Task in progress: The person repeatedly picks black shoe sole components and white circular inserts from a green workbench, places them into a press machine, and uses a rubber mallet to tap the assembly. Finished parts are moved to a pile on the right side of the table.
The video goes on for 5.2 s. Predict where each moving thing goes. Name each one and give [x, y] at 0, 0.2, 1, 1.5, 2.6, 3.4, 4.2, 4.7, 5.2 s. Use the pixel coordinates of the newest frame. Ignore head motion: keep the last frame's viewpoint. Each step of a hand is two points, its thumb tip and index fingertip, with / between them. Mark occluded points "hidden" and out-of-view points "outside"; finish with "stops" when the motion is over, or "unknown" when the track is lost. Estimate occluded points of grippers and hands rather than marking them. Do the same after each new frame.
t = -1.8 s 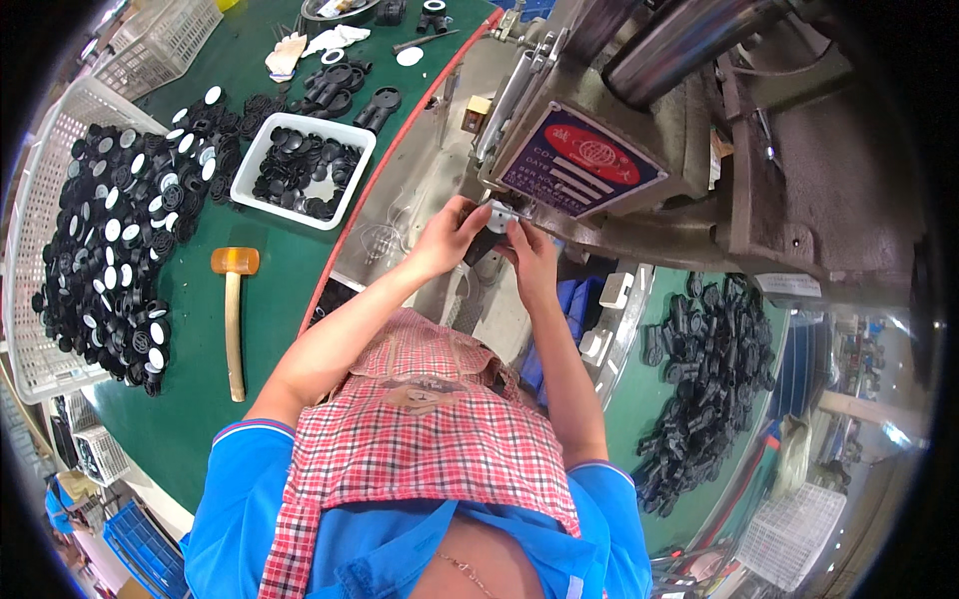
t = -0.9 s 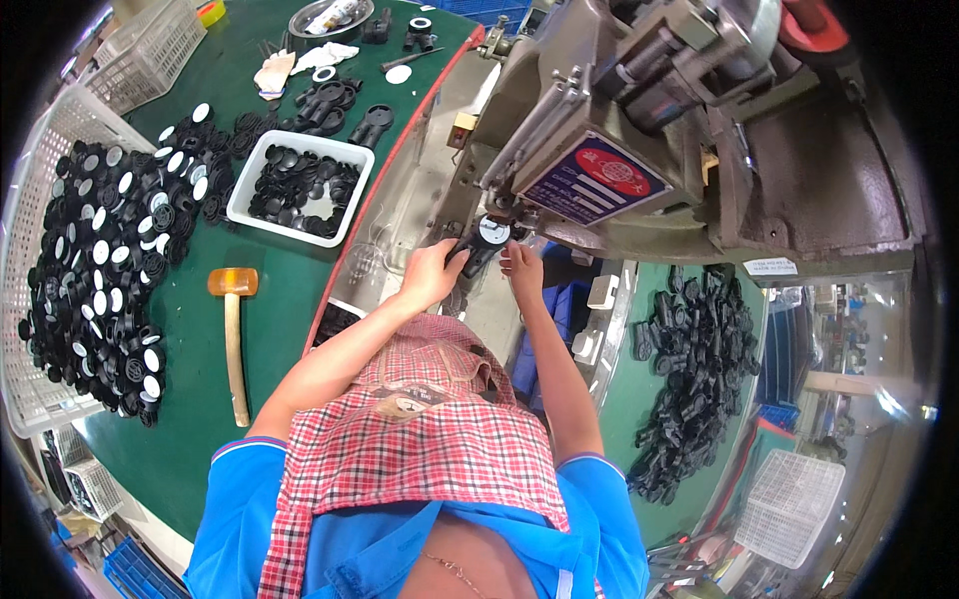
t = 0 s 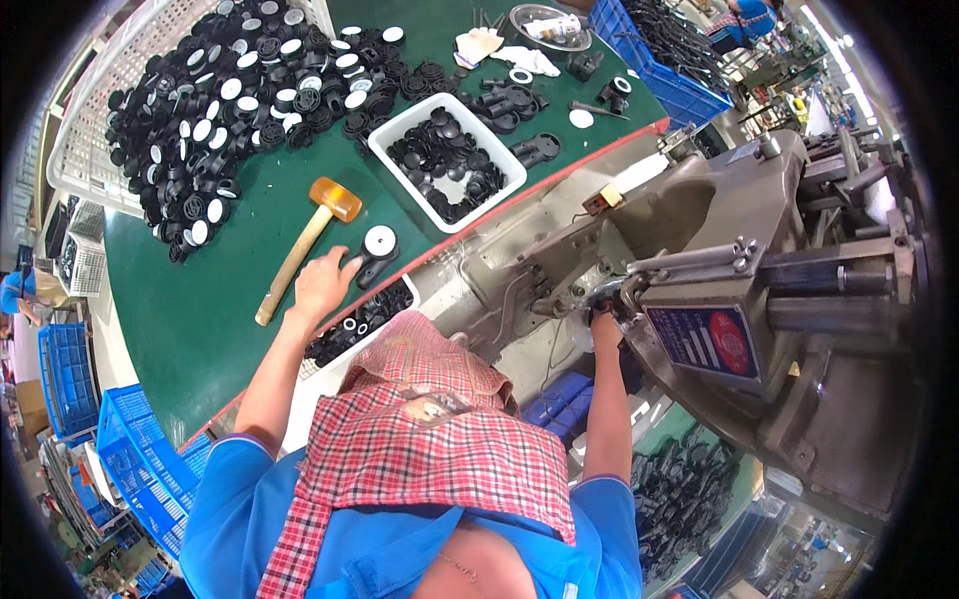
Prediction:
orange mallet with wooden handle: [310, 235] [310, 235] [310, 235] [310, 235] [310, 235] [310, 235] [341, 230] [319, 214] [326, 210]
black forked plastic housing: [373, 264] [369, 264] [369, 264] [369, 264] [372, 264] [368, 260] [367, 255] [362, 252] [400, 304]
left hand: [357, 261]/[343, 250] [354, 249]/[338, 236] [349, 265]/[345, 253] [354, 251]/[352, 240] [373, 249]/[371, 239] [375, 238]/[360, 233] [345, 249]/[326, 253] [328, 225]/[310, 229] [324, 220]/[311, 202]
right hand: [598, 301]/[612, 297] [589, 298]/[605, 288] [593, 298]/[585, 295] [574, 306]/[579, 303] [380, 265]/[380, 222] [376, 264]/[380, 224] [373, 261]/[383, 220] [376, 263]/[386, 222] [398, 320]/[411, 309]

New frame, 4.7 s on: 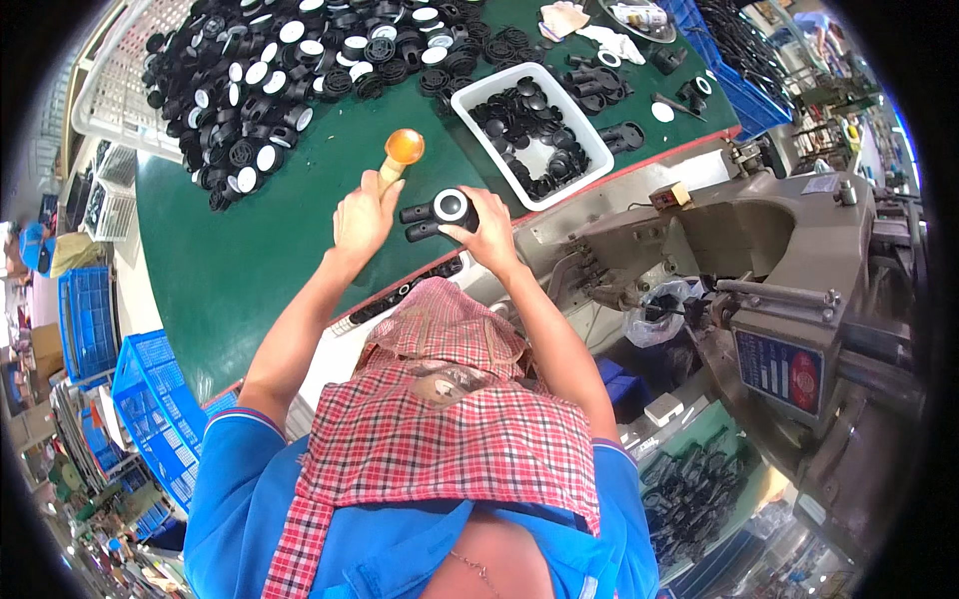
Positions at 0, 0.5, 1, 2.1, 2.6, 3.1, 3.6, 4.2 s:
black forked plastic housing: [435, 219] [465, 277] hidden hidden hidden hidden hidden hidden
black forked plastic housing: hidden hidden [653, 453] [506, 312] [538, 301] [583, 335] [583, 344] [623, 310]
black wheel with white face: hidden hidden hidden hidden hidden [568, 321] [583, 318] [642, 295]
left hand: [398, 186]/[377, 187] [392, 179]/[380, 159] [501, 294]/[502, 268] [448, 279]/[453, 274] [434, 214]/[445, 175] [576, 329]/[579, 299] [598, 313]/[591, 296] [647, 282]/[632, 285]
right hand: [446, 232]/[462, 190] [459, 293]/[471, 282] [649, 453]/[666, 461] [554, 271]/[504, 276] [593, 270]/[547, 266] [629, 321]/[597, 303] [631, 326]/[616, 298] [650, 309]/[641, 298]

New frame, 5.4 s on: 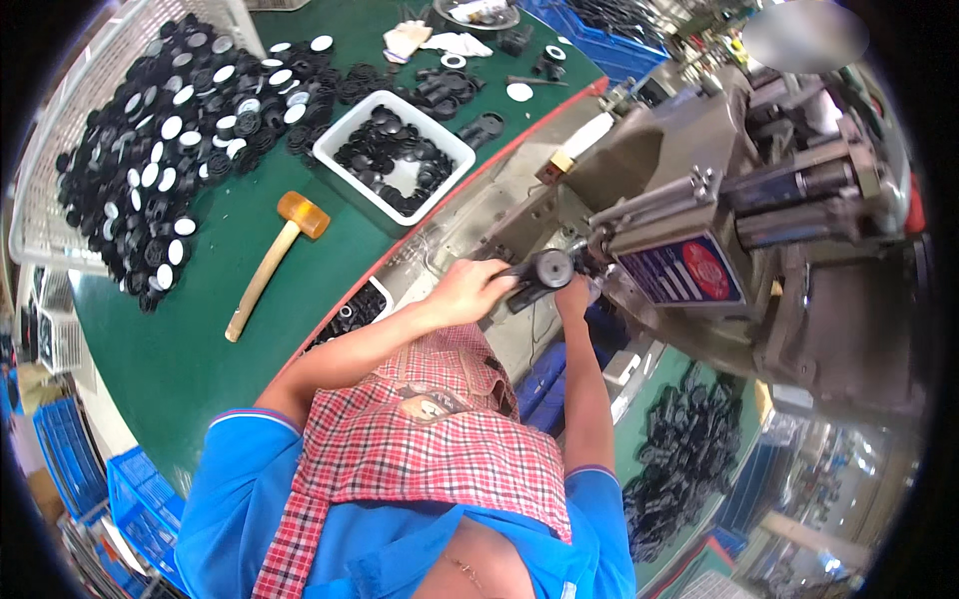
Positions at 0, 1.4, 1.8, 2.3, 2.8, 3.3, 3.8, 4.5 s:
orange mallet with wooden handle: [280, 249] [280, 249] [280, 249] [280, 249] [287, 240] [302, 264] [268, 234] [269, 242]
black forked plastic housing: [536, 282] hidden [329, 285] [329, 282] [322, 277] [332, 280] [322, 273] hidden
black wheel with white face: [554, 270] hidden [331, 261] [333, 260] [328, 260] [332, 262] [333, 256] hidden
small black round cap: hidden [385, 173] [319, 266] [330, 259] [327, 260] [331, 260] [333, 255] hidden
left hand: [511, 282]/[509, 272] [386, 176]/[380, 174] [313, 263]/[314, 259] [327, 258]/[318, 256] [295, 233]/[276, 224] [305, 273]/[291, 282] [279, 242]/[262, 245] [290, 246]/[275, 226]
right hand: [564, 276]/[567, 274] [559, 269]/[555, 268] [522, 311]/[531, 304] [339, 283]/[330, 240] [335, 283]/[330, 240] [338, 283]/[335, 243] [339, 277]/[340, 237] [494, 348]/[504, 337]

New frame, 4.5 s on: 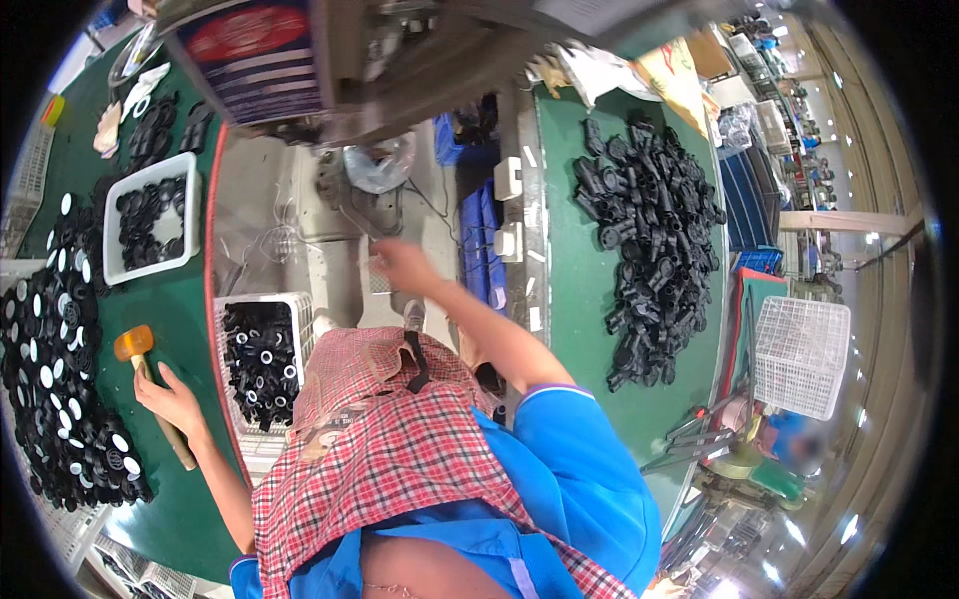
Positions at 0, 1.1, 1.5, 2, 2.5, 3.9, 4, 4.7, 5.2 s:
black forked plastic housing: hidden [365, 286] [299, 314] [288, 275] [336, 257] [342, 191] [343, 192] [210, 337] [206, 342]
black wheel with white face: hidden hidden hidden [246, 301] [313, 252] [341, 163] [341, 164] [193, 319] [190, 330]
left hand: [159, 363]/[139, 363] [350, 330]/[372, 336] [142, 386]/[127, 382] [214, 299]/[229, 285] [286, 247]/[278, 231] [321, 205]/[315, 203] [322, 205]/[314, 202] [191, 353]/[184, 345] [155, 238]/[150, 243]
right hand: [370, 267]/[374, 249] [361, 218]/[313, 270] [257, 254]/[247, 303] [267, 208]/[246, 255] [331, 186]/[301, 223] [376, 156]/[377, 159] [381, 153]/[386, 152] [383, 146]/[388, 133] [351, 157]/[347, 158]

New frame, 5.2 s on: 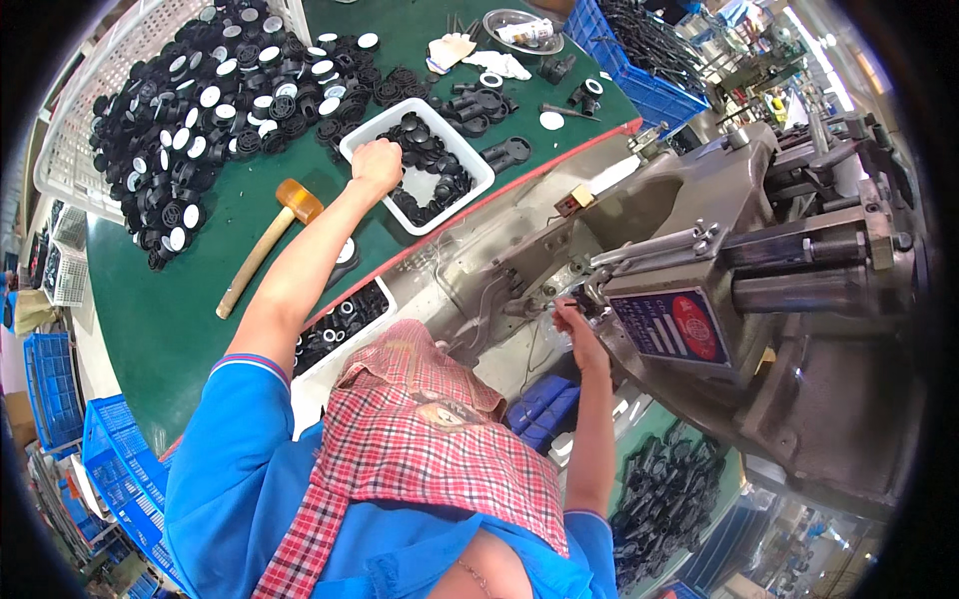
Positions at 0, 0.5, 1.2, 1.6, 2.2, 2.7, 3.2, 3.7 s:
orange mallet with wooden handle: [273, 235] [273, 235] [273, 235] [273, 235] [274, 229] [305, 252] [269, 219] [269, 267]
left hand: [395, 165]/[388, 161] [331, 246]/[329, 248] [337, 247]/[330, 257] [341, 244]/[330, 255] [283, 226]/[268, 218] [307, 270]/[289, 280] [280, 238]/[264, 241] [280, 277]/[280, 276]
right hand: [561, 306]/[556, 301] [523, 336]/[526, 330] [343, 273]/[348, 235] [342, 268]/[353, 232] [341, 269]/[352, 233] [346, 274]/[355, 237] [347, 265]/[355, 227] [351, 272]/[363, 237]

